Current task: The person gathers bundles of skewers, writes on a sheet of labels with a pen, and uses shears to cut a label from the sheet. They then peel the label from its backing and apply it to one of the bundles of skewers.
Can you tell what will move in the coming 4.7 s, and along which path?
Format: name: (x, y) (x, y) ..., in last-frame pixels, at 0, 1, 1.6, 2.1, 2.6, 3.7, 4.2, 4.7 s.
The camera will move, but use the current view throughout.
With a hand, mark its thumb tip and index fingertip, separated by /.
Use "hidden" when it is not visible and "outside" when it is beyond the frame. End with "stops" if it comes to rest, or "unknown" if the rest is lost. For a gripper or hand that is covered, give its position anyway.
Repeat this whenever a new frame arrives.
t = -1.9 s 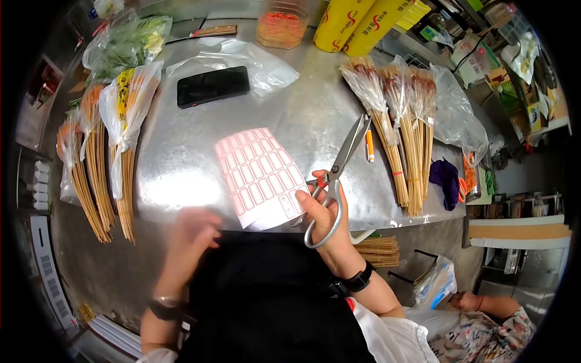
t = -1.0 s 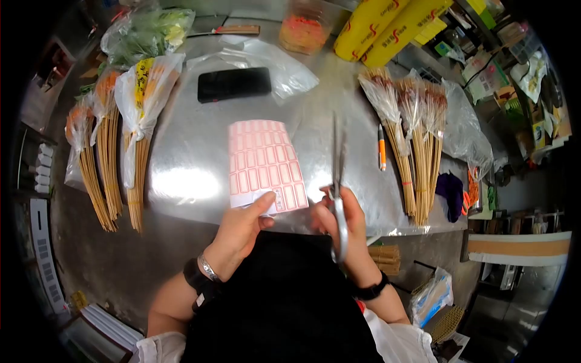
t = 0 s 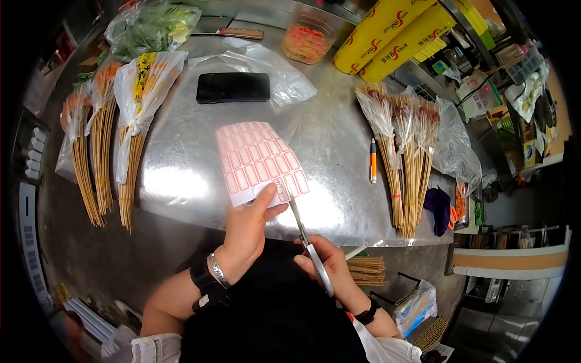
sheet of red-bordered labels: (260, 161) (260, 163) (258, 164) (260, 166) (258, 178) (267, 197) (262, 197) (258, 193)
silver kitchen shears: (305, 241) (305, 240) (304, 240) (304, 240) (313, 254) (316, 266) (309, 264) (303, 262)
small label with handwriting: (281, 190) (281, 194) (280, 195) (281, 197) (270, 219) (259, 240) (256, 241) (256, 236)
right hand: (294, 259)/(297, 244) (295, 260)/(297, 245) (294, 260)/(296, 247) (295, 260)/(295, 246) (319, 269)/(308, 268) (327, 271)/(312, 284) (320, 269)/(303, 279) (311, 272)/(295, 275)

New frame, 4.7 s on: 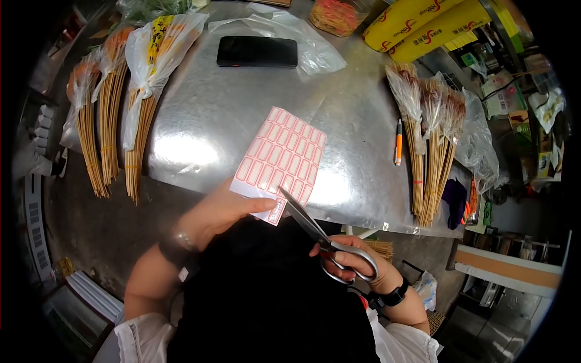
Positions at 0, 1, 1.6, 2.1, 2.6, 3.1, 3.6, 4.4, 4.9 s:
sheet of red-bordered labels: (282, 163) (282, 167) (281, 168) (282, 168) (282, 168) (282, 167) (260, 121) stops
silver kitchen shears: (325, 242) (326, 238) (327, 238) (329, 237) (329, 238) (329, 237) (335, 227) (320, 220) (358, 164)
small label with handwriting: (277, 211) (275, 216) (274, 218) (275, 219) (275, 219) (275, 219) (280, 166) (293, 160) (291, 160)
left hand: (275, 203)/(280, 172) (275, 208)/(280, 172) (273, 208)/(282, 177) (274, 208)/(283, 180) (274, 209)/(282, 180) (273, 206)/(281, 181) (267, 162)/(269, 145) (280, 159)/(275, 145) (280, 165)/(274, 147)
right hand: (334, 254)/(315, 256) (328, 258)/(318, 248) (329, 261)/(320, 249) (330, 263)/(321, 249) (331, 263)/(322, 249) (332, 263)/(322, 250) (339, 249)/(325, 237) (312, 244)/(311, 225) (359, 194)/(372, 171)

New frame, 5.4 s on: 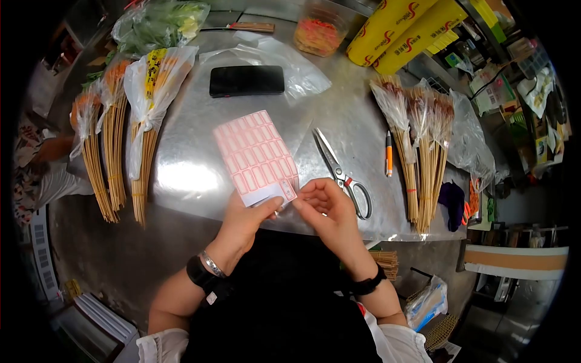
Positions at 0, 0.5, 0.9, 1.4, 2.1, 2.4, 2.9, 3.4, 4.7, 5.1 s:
sheet of red-bordered labels: (255, 158) (254, 159) (255, 160) (255, 164) (258, 164) (264, 164) (278, 164) (271, 153) stops
silver kitchen shears: (339, 173) (339, 173) (339, 173) (339, 173) (339, 173) (339, 173) (339, 173) (339, 173) (341, 176) (350, 197)
small label with handwriting: (287, 190) (284, 191) (287, 191) (290, 194) (291, 195) (294, 194) (304, 193) (306, 206) (288, 208) (283, 190)
left hand: (279, 198)/(274, 182) (278, 204)/(274, 187) (279, 203)/(273, 184) (281, 210)/(276, 194) (280, 211)/(276, 193) (279, 212)/(279, 195) (273, 209)/(276, 195) (223, 190)/(220, 179) (273, 210)/(271, 208) (267, 192)/(267, 190)
right hand: (297, 203)/(303, 191) (292, 209)/(295, 202) (292, 208)/(294, 202) (295, 210)/(297, 207) (295, 212)/(299, 208) (300, 207)/(303, 204) (315, 191)/(313, 194) (328, 212)/(331, 209) (352, 212)/(367, 189) (352, 222)/(358, 195)

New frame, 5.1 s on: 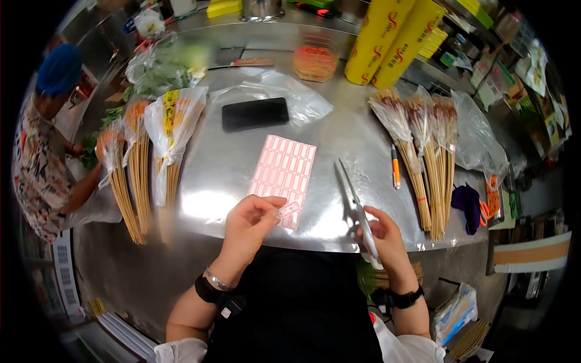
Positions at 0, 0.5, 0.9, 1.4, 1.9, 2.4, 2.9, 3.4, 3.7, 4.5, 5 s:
silver kitchen shears: (360, 212) (334, 247) (351, 223) (365, 195) (375, 185) (373, 183) (373, 183) (364, 184) (366, 170) (322, 138) (193, 87)
small label with handwriting: (289, 210) (288, 205) (221, 211) (233, 207) (233, 187) (241, 181) (243, 183) (243, 184) (239, 185) (244, 183) (245, 187)
left hand: (275, 213)/(275, 211) (277, 208)/(276, 208) (212, 217)/(213, 217) (223, 212)/(226, 209) (224, 192)/(227, 190) (231, 186)/(231, 184) (235, 188)/(234, 187) (234, 188)/(231, 186) (230, 187)/(227, 186) (235, 187)/(233, 184) (235, 190)/(234, 189)
right hand: (360, 235)/(365, 209) (326, 276)/(330, 246) (346, 243)/(349, 228) (363, 216)/(371, 197) (370, 207)/(382, 189) (371, 206)/(381, 188) (370, 207)/(380, 189) (372, 205)/(374, 184) (371, 189)/(379, 171) (332, 166)/(334, 141) (189, 97)/(189, 81)

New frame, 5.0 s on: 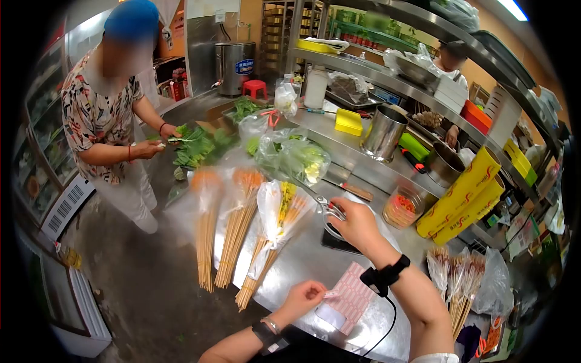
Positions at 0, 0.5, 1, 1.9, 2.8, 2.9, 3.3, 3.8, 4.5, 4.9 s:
silver kitchen shears: (322, 201) (333, 176) (405, 272) (406, 326) stops
right hand: (331, 218)/(334, 204) (337, 183)/(341, 177) (406, 286)/(410, 267) (402, 342)/(411, 332) stops

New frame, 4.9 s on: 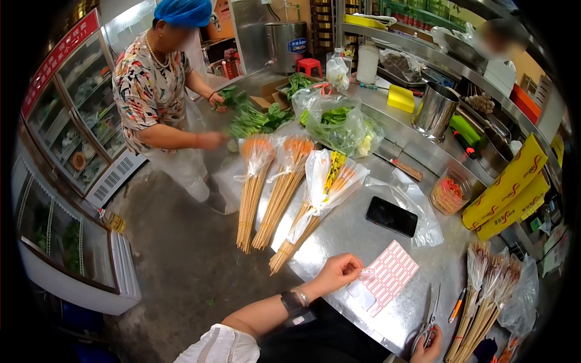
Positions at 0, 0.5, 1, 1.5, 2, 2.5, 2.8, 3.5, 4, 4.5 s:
silver kitchen shears: (432, 320) (429, 323) (381, 336) (385, 341) (390, 344) (389, 344) (389, 345) (397, 350) stops
small label with handwriting: (368, 271) (364, 265) (372, 289) (390, 300) (399, 305) (398, 304) (398, 305) (409, 314) stops
left hand: (359, 271)/(358, 270) (355, 263)/(355, 263) (364, 285)/(363, 286) (383, 296)/(383, 297) (391, 302)/(392, 302) (390, 302)/(391, 301) (390, 302)/(391, 302) (403, 310)/(403, 310) stops
right hand: (423, 336)/(436, 327) (420, 338)/(434, 324) (369, 356)/(382, 334) (371, 361)/(386, 340) (376, 360)/(392, 341) (376, 361)/(389, 342) (376, 362)/(390, 343) outside/(395, 351) stops

